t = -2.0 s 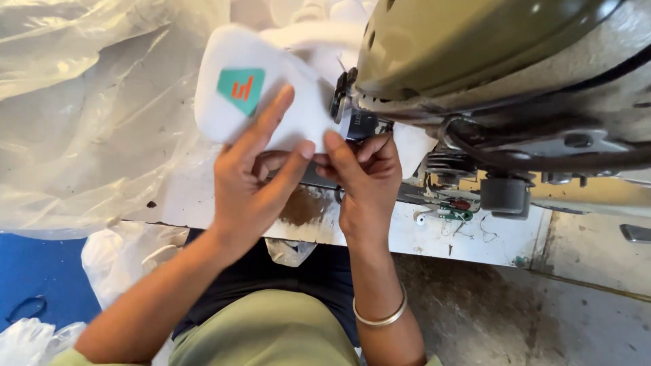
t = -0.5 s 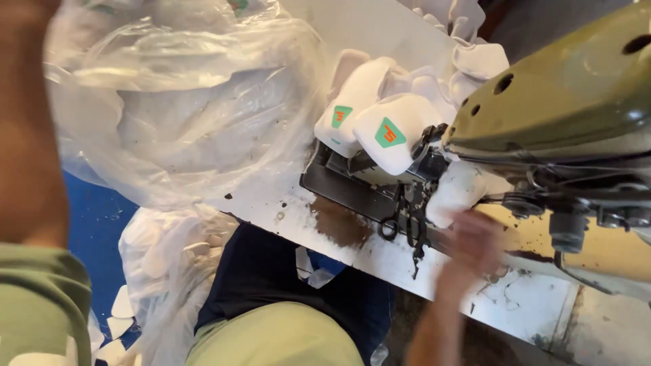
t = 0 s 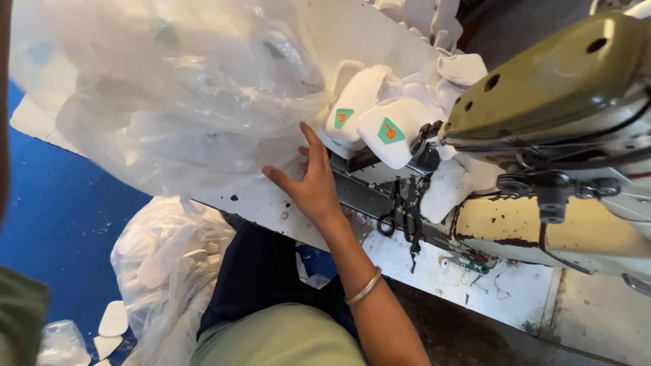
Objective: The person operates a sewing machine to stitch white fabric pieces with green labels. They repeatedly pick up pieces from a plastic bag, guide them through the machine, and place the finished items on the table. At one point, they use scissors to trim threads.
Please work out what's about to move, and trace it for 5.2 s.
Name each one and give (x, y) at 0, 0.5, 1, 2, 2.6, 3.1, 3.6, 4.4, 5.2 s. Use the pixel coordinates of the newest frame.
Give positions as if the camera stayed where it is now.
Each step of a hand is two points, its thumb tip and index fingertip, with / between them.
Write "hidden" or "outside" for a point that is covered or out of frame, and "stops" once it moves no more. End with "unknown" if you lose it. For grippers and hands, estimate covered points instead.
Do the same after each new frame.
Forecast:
white fabric piece with green label: hidden (204, 165) (231, 162) (342, 229) (335, 231) (345, 233) (368, 178) (381, 146) (364, 136)
right hand: (266, 173)/(300, 127) (280, 178)/(306, 134) (312, 221)/(318, 205) (371, 261)/(374, 245) (357, 268)/(354, 255) (375, 251)/(373, 235) (397, 187)/(406, 183) (541, 244)/(542, 252) (404, 172)/(418, 192)

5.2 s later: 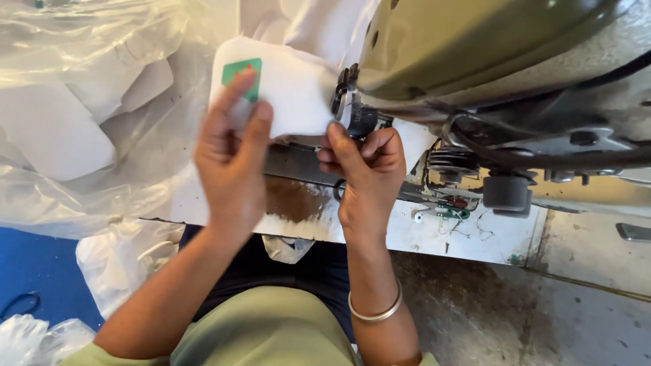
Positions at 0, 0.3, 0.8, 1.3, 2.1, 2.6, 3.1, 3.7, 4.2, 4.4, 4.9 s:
white fabric piece with green label: (277, 89) (300, 126) (296, 92) (313, 73) stops
white fabric piece with green label: hidden hidden hidden hidden (272, 207) (312, 169) (304, 110) (314, 88) (270, 89) (282, 89) (300, 106)
left hand: (275, 122)/(259, 86) (315, 190)/(309, 153) (312, 120)/(306, 77) (115, 130)/(13, 111) (228, 244)/(215, 200) (344, 236)/(347, 179) (325, 175)/(327, 98) (313, 150)/(344, 64) (322, 144)/(302, 75) (275, 118)/(258, 83) (318, 163)/(310, 124)
right hand: (339, 132)/(365, 152) (337, 142)/(365, 153) (585, 203)/(627, 221) (562, 218)/(591, 222) (307, 228)/(310, 198) (355, 180)/(355, 161) (598, 213)/outside (348, 149)/(351, 154) (345, 134)/(364, 152) (349, 130)/(372, 151) (352, 142)/(373, 153)

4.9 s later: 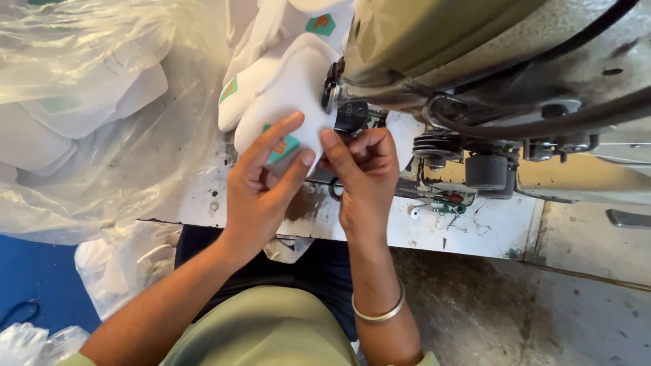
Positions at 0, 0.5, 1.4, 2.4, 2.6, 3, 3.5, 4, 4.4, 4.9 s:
white fabric piece with green label: (288, 105) (307, 77) (258, 51) stops
white fabric piece with green label: hidden hidden (111, 111) (268, 229) (285, 214) (297, 146) (294, 112) (299, 88) (280, 67) (267, 115)
plain white foam pad: hidden hidden (370, 157) (397, 151) stops
left hand: (306, 160)/(297, 122) (291, 120)/(296, 77) (201, 183)/(180, 161) (225, 245)/(222, 205) (292, 239)/(304, 211) (330, 195)/(318, 132) (304, 167)/(316, 92) (291, 142)/(327, 64) (294, 134)/(317, 61) (271, 150)/(252, 113)
right hand: (339, 139)/(360, 149) (552, 195)/(579, 209) (370, 175)/(387, 161) (300, 236)/(303, 202) (319, 226)/(319, 201) (337, 153)/(348, 147) (568, 194)/(602, 211) (337, 135)/(349, 143) (330, 124)/(352, 144) (339, 123)/(356, 143)

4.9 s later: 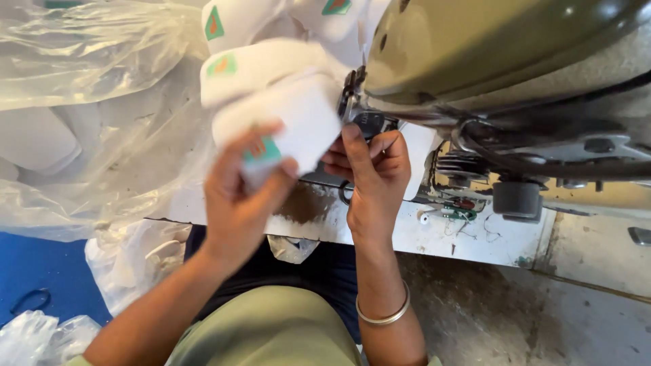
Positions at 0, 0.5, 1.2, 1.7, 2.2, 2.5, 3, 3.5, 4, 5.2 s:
white fabric piece with green label: (280, 124) (308, 100) (315, 71) stops
white fabric piece with green label: hidden hidden (34, 141) (270, 190) (307, 190) (308, 138) (305, 120) (321, 90) (281, 106) (326, 98)
left hand: (284, 163)/(266, 125) (324, 157)/(316, 108) (61, 152)/outside (237, 251)/(205, 196) (322, 266)/(332, 216) (345, 205)/(335, 136) (332, 192)/(337, 111) (313, 159)/(345, 78) (324, 173)/(311, 118) (279, 159)/(283, 115)
right hand: (353, 135)/(370, 155) (408, 169)/(431, 175) (535, 226)/(575, 230) (284, 227)/(275, 207) (345, 211)/(336, 193) (373, 161)/(386, 156) (554, 218)/(585, 227) (341, 153)/(360, 162) (350, 150)/(366, 164) (548, 213)/(577, 214)

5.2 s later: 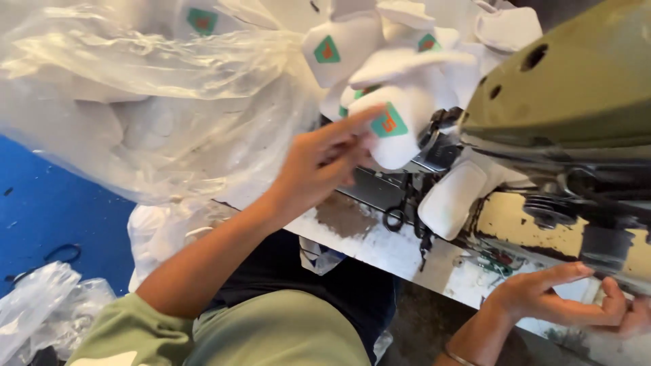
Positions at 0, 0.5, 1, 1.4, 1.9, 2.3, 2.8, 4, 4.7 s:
white fabric piece with green label: (397, 118) (395, 86) (395, 86) (395, 86) (395, 86) (395, 86) (395, 86) (395, 86) hidden
white fabric piece with green label: hidden hidden (245, 149) (348, 217) (379, 156) (393, 128) (398, 122) (370, 123) (391, 118)
left hand: (365, 152)/(376, 117) (143, 79)/(119, 48) (211, 153)/(204, 132) (337, 224)/(339, 185) (415, 218)/(421, 154) (421, 181)/(436, 110) (407, 165)/(437, 101) (377, 148)/(374, 122) (414, 143)/(416, 112)

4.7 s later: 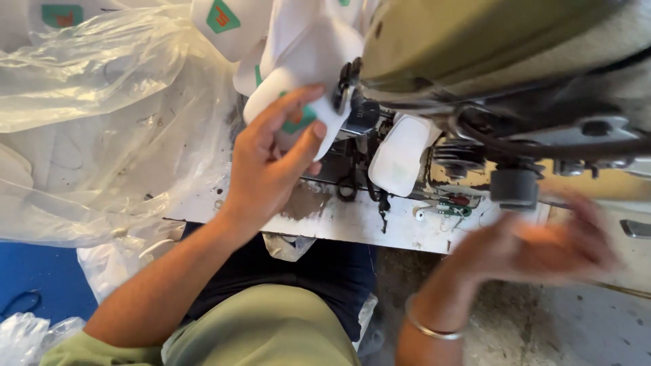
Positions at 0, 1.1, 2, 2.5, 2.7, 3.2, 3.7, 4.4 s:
white fabric piece with green label: (303, 97) (326, 63) (326, 63) (326, 63) (326, 63) (326, 63) hidden hidden
white fabric piece with green label: hidden hidden (283, 229) (301, 158) (310, 134) (303, 121) (315, 82) (273, 121)
large clear plastic bag: (112, 122) (74, 125) (102, 133) stops
left hand: (318, 125)/(313, 89) (10, 124)/outside (286, 264)/(305, 238) (348, 212)/(334, 153) (351, 199)/(333, 121) (328, 188)/(331, 107) (316, 141)/(344, 69) (278, 153)/(265, 122)
right hand: (518, 179)/(554, 199) (191, 220)/(191, 176) (307, 240)/(303, 220) (348, 160)/(353, 147) (375, 146)/(392, 149) (556, 214)/(592, 228) (343, 136)/(362, 160) (348, 133)/(366, 153)

